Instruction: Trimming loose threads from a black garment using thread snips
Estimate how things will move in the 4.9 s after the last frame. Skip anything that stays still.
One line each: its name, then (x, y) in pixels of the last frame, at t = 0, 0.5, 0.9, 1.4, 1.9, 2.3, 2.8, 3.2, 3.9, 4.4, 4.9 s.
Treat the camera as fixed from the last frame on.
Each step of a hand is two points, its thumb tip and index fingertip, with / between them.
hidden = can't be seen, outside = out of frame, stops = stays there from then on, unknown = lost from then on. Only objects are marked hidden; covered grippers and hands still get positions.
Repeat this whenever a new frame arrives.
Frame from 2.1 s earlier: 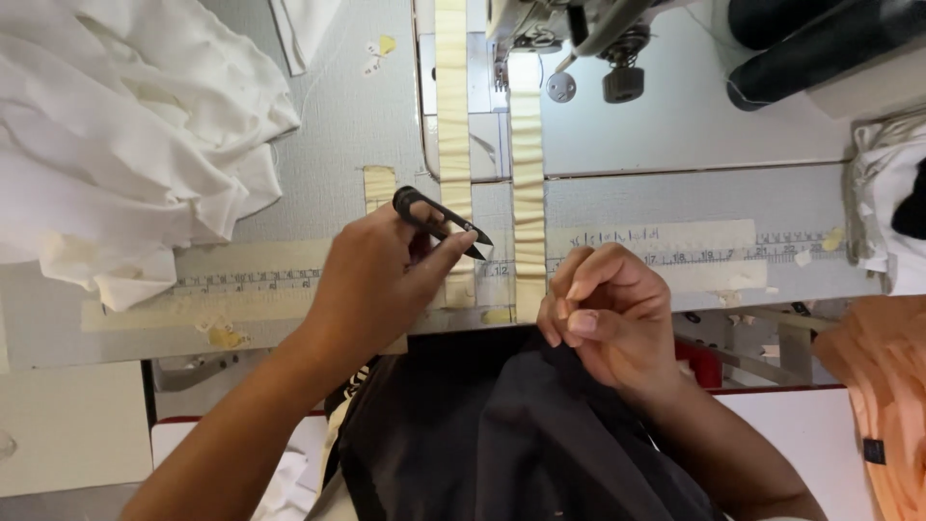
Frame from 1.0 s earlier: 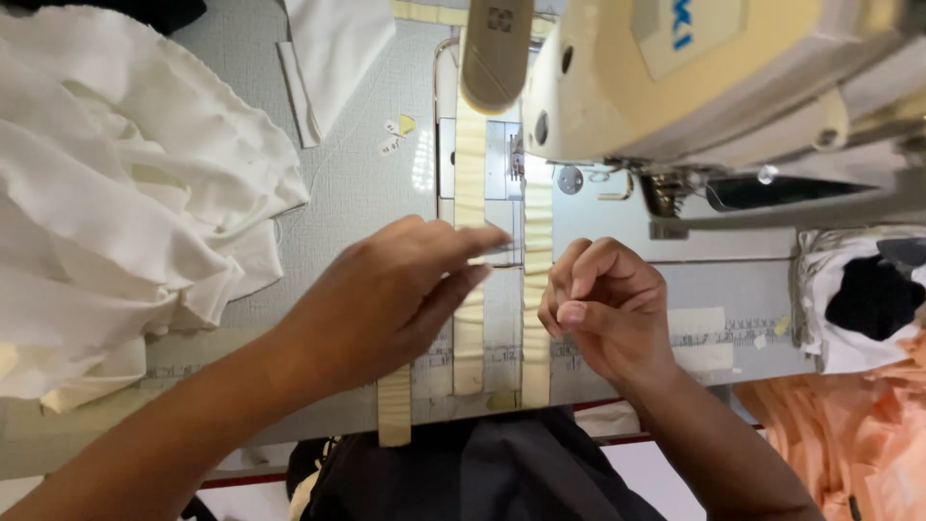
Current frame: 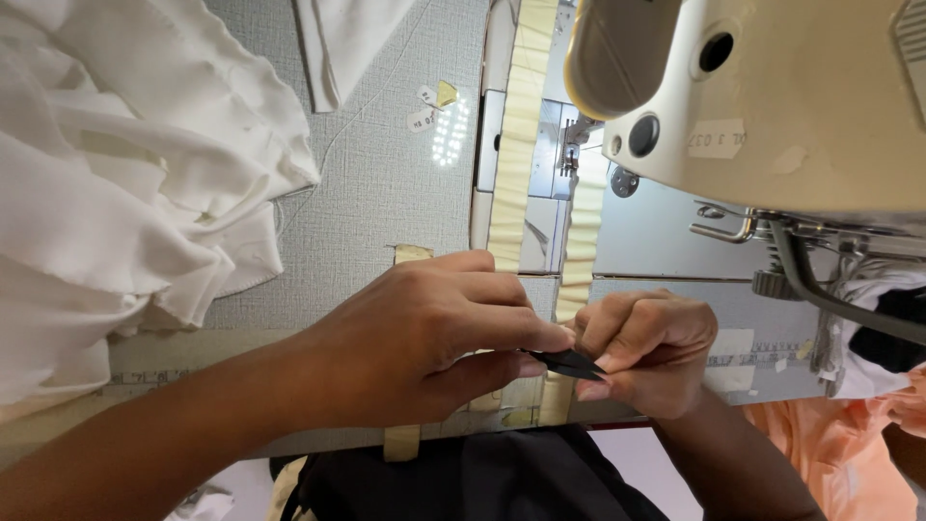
black thread snips: (538, 356) (543, 359) (549, 361) (547, 350) (551, 362) (555, 372) (524, 265) (468, 244) stops
left hand: (532, 359)/(563, 350) (539, 359)/(576, 347) (543, 358)/(570, 357) (544, 355)/(580, 338) (546, 363)/(584, 355) (549, 377)/(581, 369) (533, 283)/(552, 241) (684, 501)/(635, 488) (644, 416)/(643, 419) (668, 457)/(669, 461) (627, 420)/(645, 424)
right hand: (581, 390)/(615, 370) (580, 391)/(609, 375) (580, 391)/(613, 374) (585, 391)/(615, 368) (580, 400)/(613, 374) (581, 415)/(612, 387) (597, 404)/(624, 385) (629, 475)/(648, 443) (688, 419)/(722, 427) (700, 453)/(741, 495) (611, 400)/(642, 418)

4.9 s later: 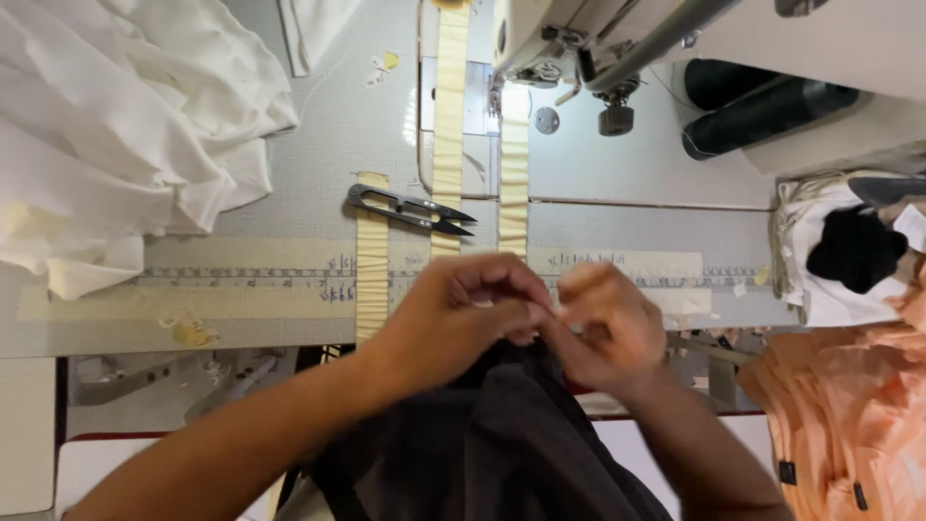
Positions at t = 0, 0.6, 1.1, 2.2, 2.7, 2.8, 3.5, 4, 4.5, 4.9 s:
black thread snips: (411, 210) (411, 210) (411, 210) (411, 210) (411, 210) (411, 210) (417, 206) (506, 261) (513, 280) (534, 289)
left hand: (540, 314)/(550, 311) (440, 65)/(460, 57) (441, 75)/(443, 79) (438, 113)/(439, 125) (437, 87)/(445, 110) (422, 65)/(430, 81) (421, 227)/(423, 191) (508, 272)/(504, 264) (516, 290)/(511, 284) (533, 306)/(531, 289)
right hand: (538, 312)/(560, 320) (458, 68)/(435, 93) (450, 92)/(446, 141) (425, 136)/(463, 154) (428, 124)/(437, 144) (426, 140)/(454, 165) (661, 331)/(663, 302) (683, 343)/(704, 343) (683, 382)/(707, 355) (664, 354)/(679, 338)

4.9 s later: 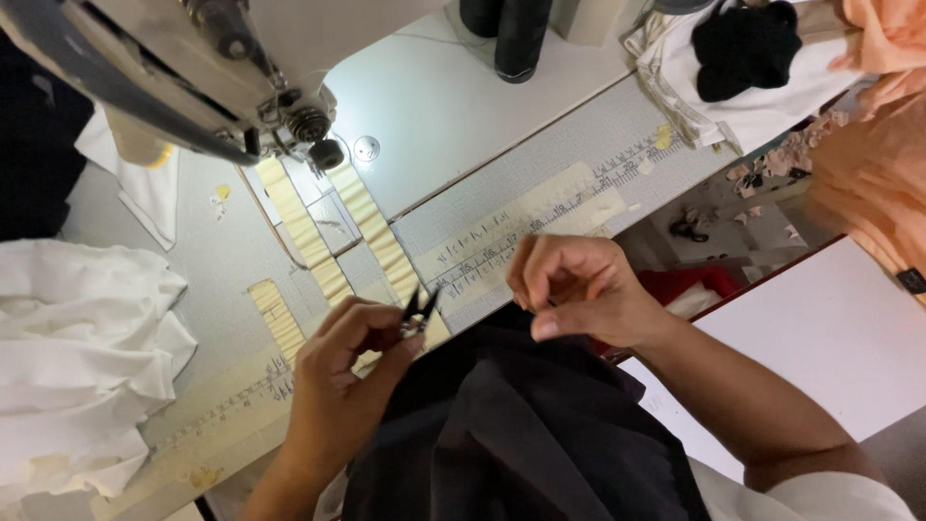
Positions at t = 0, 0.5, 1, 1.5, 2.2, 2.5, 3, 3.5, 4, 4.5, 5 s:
black thread snips: (414, 321) (418, 358) (355, 398) (374, 415) (388, 413) (393, 400) (399, 397) (395, 381) (391, 400) (397, 398) (387, 398)
left hand: (419, 337)/(410, 324) (446, 384)/(405, 319) (395, 383)/(403, 376) (414, 404)/(417, 401) (422, 411)/(429, 402) (430, 403)/(436, 396) (433, 402)/(439, 392) (431, 389)/(433, 386) (423, 401)/(429, 394) (428, 402)/(434, 395) (421, 402)/(423, 396)
right hand: (531, 332)/(547, 306) (479, 330)/(485, 323) (459, 369)/(465, 333) (469, 385)/(470, 367) (470, 406)/(493, 386) (465, 415)/(498, 390) (465, 417)/(494, 394) (460, 410)/(488, 391) (463, 408)/(485, 391) (464, 415)/(493, 393) (463, 408)/(485, 393)

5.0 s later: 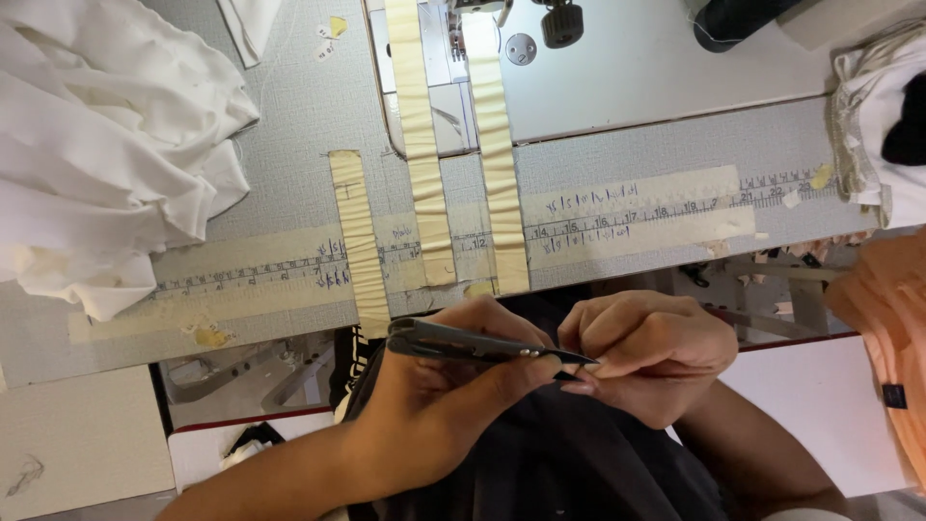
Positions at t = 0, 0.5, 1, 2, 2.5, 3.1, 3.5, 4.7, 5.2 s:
black thread snips: (491, 347) (493, 344) (489, 337) (489, 327) (492, 330) (496, 338) (491, 334) stops
left hand: (543, 366)/(542, 359) (544, 358)/(544, 356) (543, 351)/(536, 355) (545, 346)/(530, 350) (546, 347)/(533, 348) (549, 353)/(540, 355) (542, 346)/(538, 346) stops
right hand: (567, 382)/(600, 375) (562, 378)/(593, 370) (565, 370)/(594, 368) (564, 363)/(592, 361) (561, 366)/(589, 363) (568, 366)/(595, 364) (564, 369)/(595, 362) stops

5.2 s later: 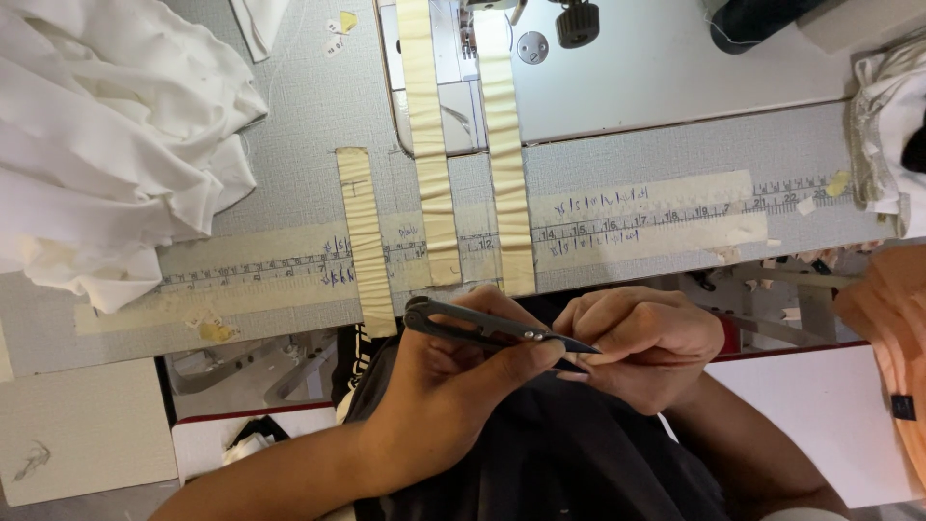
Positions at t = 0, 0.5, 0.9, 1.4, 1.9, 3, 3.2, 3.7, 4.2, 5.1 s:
black thread snips: (501, 330) (491, 328) (492, 332) (494, 334) (492, 334) (475, 264) (477, 266) (500, 279) (572, 339) outside
left hand: (553, 347)/(544, 349) (544, 340)/(534, 343) (544, 345)/(539, 341) (542, 347)/(537, 344) (546, 348)/(540, 347) (495, 267)/(491, 262) (495, 270)/(488, 264) (502, 281)/(499, 284) (550, 347)/(548, 343) (573, 303)/(580, 261)
right hand: (567, 373)/(597, 361) (567, 366)/(594, 355) (568, 370)/(593, 355) (563, 369)/(593, 357) (567, 374)/(593, 362) (634, 384)/(645, 345) (634, 379)/(634, 343) (669, 413)/(644, 373) (657, 408)/(644, 368) outside

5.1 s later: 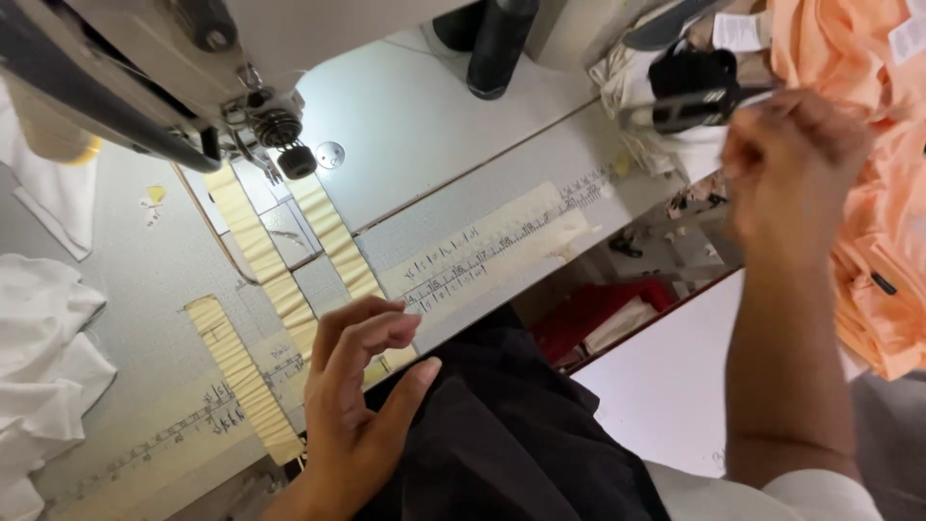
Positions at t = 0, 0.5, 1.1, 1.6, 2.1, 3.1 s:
black thread snips: (694, 106) (625, 65) (625, 65) (625, 65) (625, 65) hidden
left hand: (431, 358)/(416, 321) (417, 353)/(412, 326) (411, 415)/(414, 414) (417, 410)/(413, 420) (424, 417)/(418, 415) (269, 487)/(260, 462)
right hand: (746, 114)/(741, 127) (547, 246)/(556, 245) (437, 432)/(434, 363) (436, 434)/(434, 371) (438, 429)/(435, 367) (576, 307)/(589, 316)

